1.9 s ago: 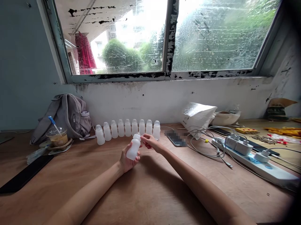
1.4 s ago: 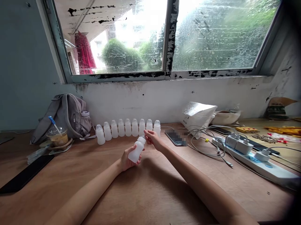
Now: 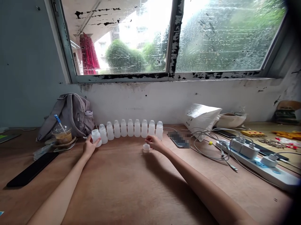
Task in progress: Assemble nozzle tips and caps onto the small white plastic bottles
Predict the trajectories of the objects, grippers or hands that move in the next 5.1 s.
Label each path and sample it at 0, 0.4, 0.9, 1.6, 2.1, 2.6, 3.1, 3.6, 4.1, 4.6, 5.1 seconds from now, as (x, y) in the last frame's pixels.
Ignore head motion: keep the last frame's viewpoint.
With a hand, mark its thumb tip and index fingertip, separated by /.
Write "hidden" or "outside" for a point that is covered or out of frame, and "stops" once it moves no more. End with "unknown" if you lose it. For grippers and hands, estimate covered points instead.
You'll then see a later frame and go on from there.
white screw ring: (147, 149) (145, 148) (145, 149) (141, 148) (128, 154) (128, 155) (128, 155) (120, 149) (119, 148) (114, 145) (114, 145)
clear silicone nozzle tip: (147, 144) (146, 144) (146, 145) (143, 145) (132, 154) (131, 155) (132, 156) (141, 147) (138, 148) (135, 145) (136, 144)
left hand: (100, 138)/(96, 136) (101, 140)/(95, 138) (101, 141)/(95, 138) (113, 143)/(111, 136) (130, 159)/(131, 148) (131, 160)/(131, 152) (131, 160)/(130, 152) (120, 151)/(119, 146) (119, 152)/(121, 150) (116, 149)/(116, 147) (114, 142)/(115, 139)
right hand: (145, 140)/(146, 142) (145, 144)/(145, 144) (145, 147)/(145, 145) (143, 147)/(143, 145) (133, 155)/(132, 153) (134, 157)/(132, 156) (135, 157)/(132, 154) (145, 148)/(143, 144) (140, 148)/(140, 150) (138, 151)/(135, 147) (139, 150)/(137, 148)

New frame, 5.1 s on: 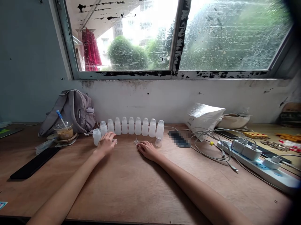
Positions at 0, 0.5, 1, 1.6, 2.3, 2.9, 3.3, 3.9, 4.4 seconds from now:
white plastic bottle: (104, 131) (106, 133) (124, 148) (130, 156) (136, 139) (126, 151) (127, 153) (128, 155) (126, 152)
white screw ring: (103, 126) (106, 126) (123, 138) (131, 142) (137, 131) (125, 139) (127, 140) stops
clear plastic cap: (103, 123) (105, 122) (123, 133) (131, 136) (138, 125) (152, 135) (152, 141) stops
left hand: (115, 139)/(116, 136) (109, 128)/(106, 122) (126, 141)/(124, 130) (134, 151)/(135, 149) (140, 145)/(137, 136) (130, 146)/(128, 145) (132, 148)/(129, 148) (133, 151)/(131, 150) (131, 151)/(129, 144)
right hand: (139, 148)/(137, 145) (139, 147)/(139, 146) (140, 143)/(137, 141) (125, 134)/(127, 134) (136, 120)/(137, 122) (147, 132)/(148, 131) (150, 140)/(149, 137) (152, 140)/(151, 137) (123, 142)/(131, 142)

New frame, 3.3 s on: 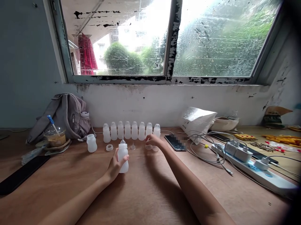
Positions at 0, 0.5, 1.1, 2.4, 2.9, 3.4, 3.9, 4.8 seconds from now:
white plastic bottle: (123, 161) (124, 163) (122, 160) (123, 166) (118, 151) (99, 136) (100, 139) (100, 139)
white screw ring: (123, 146) (125, 148) (123, 147) (129, 149) (135, 140) (135, 141) (135, 144) (135, 144)
clear silicone nozzle tip: (123, 141) (125, 142) (124, 141) (131, 144) (136, 136) (136, 137) (136, 139) (136, 140)
left hand: (128, 155)/(126, 154) (129, 157)/(127, 157) (128, 157)/(125, 150) (126, 153)/(131, 157) (121, 145)/(121, 141) (103, 132)/(98, 129) (104, 135)/(99, 132) (105, 134)/(103, 124)
right hand: (147, 144)/(146, 142) (149, 144)/(148, 142) (119, 148)/(127, 148) (130, 141)/(133, 144) (137, 134)/(136, 135) (137, 136)/(136, 137) (138, 139)/(136, 139) (138, 140)/(136, 140)

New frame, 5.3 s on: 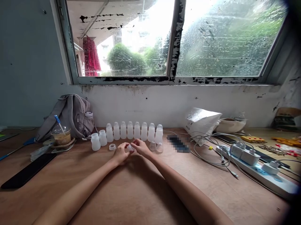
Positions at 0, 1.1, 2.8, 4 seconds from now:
white screw ring: (130, 148) (126, 151) (116, 147) hidden
left hand: (133, 151)/(131, 147) (128, 153)/(126, 148) (122, 149)/(121, 143) (122, 149)/(121, 143)
right hand: (132, 144)/(133, 145) (138, 144)/(136, 145) unknown

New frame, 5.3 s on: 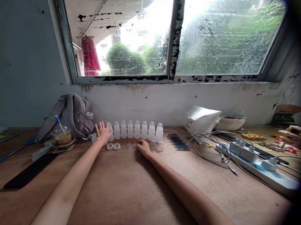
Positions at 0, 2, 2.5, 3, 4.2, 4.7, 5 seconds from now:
white plastic bottle: (111, 134) (138, 164) (135, 162) (135, 162) (133, 158) (132, 161) (131, 160)
white screw ring: (110, 128) (139, 150) (136, 148) stops
clear plastic cap: (110, 124) hidden (145, 151) (144, 143) (148, 144) stops
left hand: (111, 130)/(107, 122) (144, 159)/(142, 158) (141, 155)/(140, 156) (141, 155)/(139, 155) (136, 159)/(133, 149) (138, 161)/(138, 158) (135, 160)/(138, 155)

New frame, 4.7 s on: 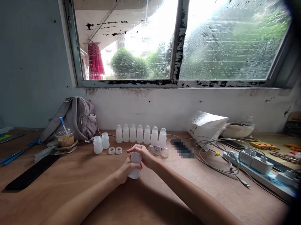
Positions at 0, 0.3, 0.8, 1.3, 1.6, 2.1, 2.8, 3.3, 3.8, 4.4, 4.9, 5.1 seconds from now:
white plastic bottle: (135, 166) (133, 166) (132, 165) (132, 164) (131, 162) (123, 143) (113, 138) stops
white screw ring: (137, 151) (137, 151) (138, 150) (138, 151) (139, 147) (139, 161) (138, 162) (139, 161) (138, 162) (138, 158) (136, 160) (135, 161)
clear silicone nozzle tip: (139, 145) (139, 146) (139, 146) (141, 147) (141, 143) (140, 157) (140, 157) (140, 157) (140, 158) (141, 157) (140, 160) (140, 160)
left hand: (141, 167)/(140, 164) (137, 166)/(141, 161) (139, 161)/(142, 157) (135, 153)/(141, 164) (134, 153)/(137, 155) (127, 142)/(122, 135) (117, 135)/(112, 132) (117, 136)/(113, 132) (117, 136)/(113, 132) (128, 145)/(128, 137) (139, 164)/(140, 157) (138, 166)/(138, 158)
right hand: (132, 150)/(134, 151) (135, 148)/(131, 151) (146, 142)/(142, 148) (142, 144)/(142, 147) (144, 141)/(142, 142) (140, 156)/(140, 158) (140, 157)/(139, 158) (140, 157)/(139, 158) (138, 161)/(138, 158) (141, 159)/(141, 156) (142, 162)/(139, 159) (145, 161)/(140, 159)

